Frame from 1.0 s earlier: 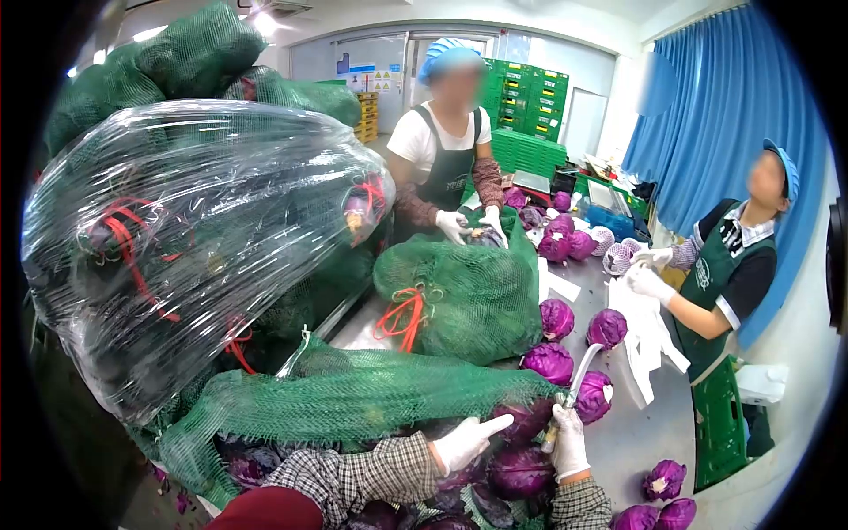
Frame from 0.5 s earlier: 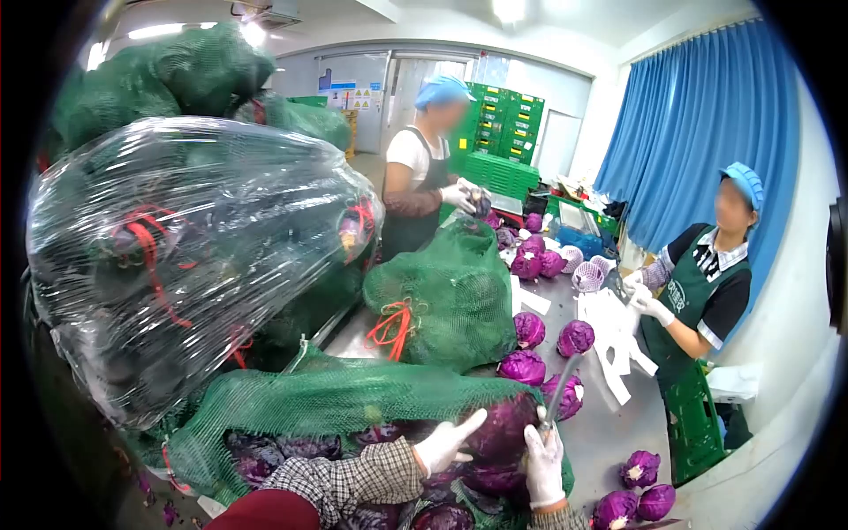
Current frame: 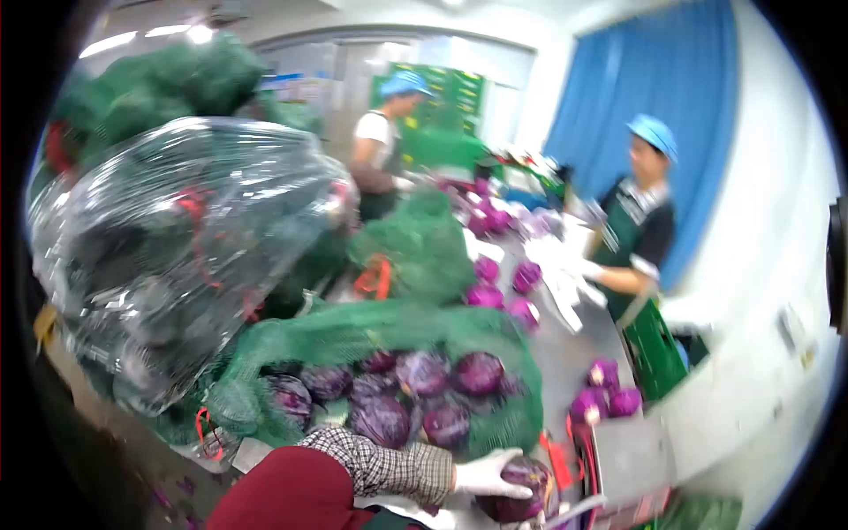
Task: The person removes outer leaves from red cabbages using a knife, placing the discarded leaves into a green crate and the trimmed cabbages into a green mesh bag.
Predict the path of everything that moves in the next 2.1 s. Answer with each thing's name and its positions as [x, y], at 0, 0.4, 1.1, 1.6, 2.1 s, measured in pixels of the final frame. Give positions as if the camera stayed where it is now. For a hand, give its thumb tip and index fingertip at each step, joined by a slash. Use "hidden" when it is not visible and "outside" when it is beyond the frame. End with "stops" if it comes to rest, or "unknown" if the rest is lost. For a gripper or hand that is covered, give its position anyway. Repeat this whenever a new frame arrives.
dark red cabbage: [514, 488] [509, 515] [522, 521] [529, 527] [509, 515]
steel knife: [570, 513] outside outside outside [547, 518]
left hand: [526, 492]/[524, 456] outside/[524, 487] outside/[532, 493] outside/[537, 511] outside/[518, 487]
right hand: [521, 524]/[533, 510] outside outside outside [523, 529]/[528, 523]

